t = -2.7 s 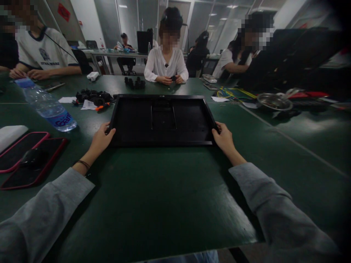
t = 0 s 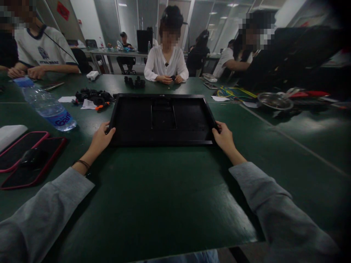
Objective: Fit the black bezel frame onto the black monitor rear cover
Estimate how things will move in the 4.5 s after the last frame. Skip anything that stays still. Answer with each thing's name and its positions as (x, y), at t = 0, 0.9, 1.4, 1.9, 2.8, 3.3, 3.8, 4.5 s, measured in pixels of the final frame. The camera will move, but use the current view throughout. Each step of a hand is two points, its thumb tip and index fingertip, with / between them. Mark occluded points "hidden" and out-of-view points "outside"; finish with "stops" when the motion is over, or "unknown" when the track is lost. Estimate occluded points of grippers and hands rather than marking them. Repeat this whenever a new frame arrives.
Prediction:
black monitor bezel frame: (163, 119) (166, 98) (166, 98) (166, 99) (165, 108) (164, 113) stops
left hand: (114, 129)/(111, 122) (105, 122)/(99, 113) (107, 122)/(100, 112) (108, 122)/(103, 113) (109, 124)/(107, 117) (112, 125)/(110, 120) stops
right hand: (212, 128)/(214, 122) (229, 121)/(233, 110) (229, 121)/(233, 110) (228, 121)/(232, 111) (219, 124)/(223, 115) (215, 125)/(219, 118) stops

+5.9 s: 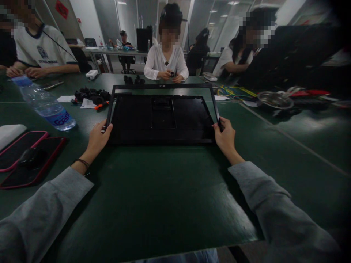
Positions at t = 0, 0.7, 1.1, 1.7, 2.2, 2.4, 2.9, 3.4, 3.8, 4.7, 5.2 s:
black monitor bezel frame: (163, 114) (163, 114) (163, 114) (163, 114) (163, 114) (163, 114) (163, 114) (163, 113) (165, 106) (163, 112) (163, 113)
right hand: (215, 124)/(218, 117) (215, 124)/(218, 117) (215, 124)/(218, 117) (214, 124)/(217, 117) (214, 124)/(217, 118) (215, 124)/(217, 118) (214, 124)/(217, 118) (215, 123)/(219, 116) (221, 122)/(226, 112) (216, 123)/(219, 116) (216, 123)/(219, 117)

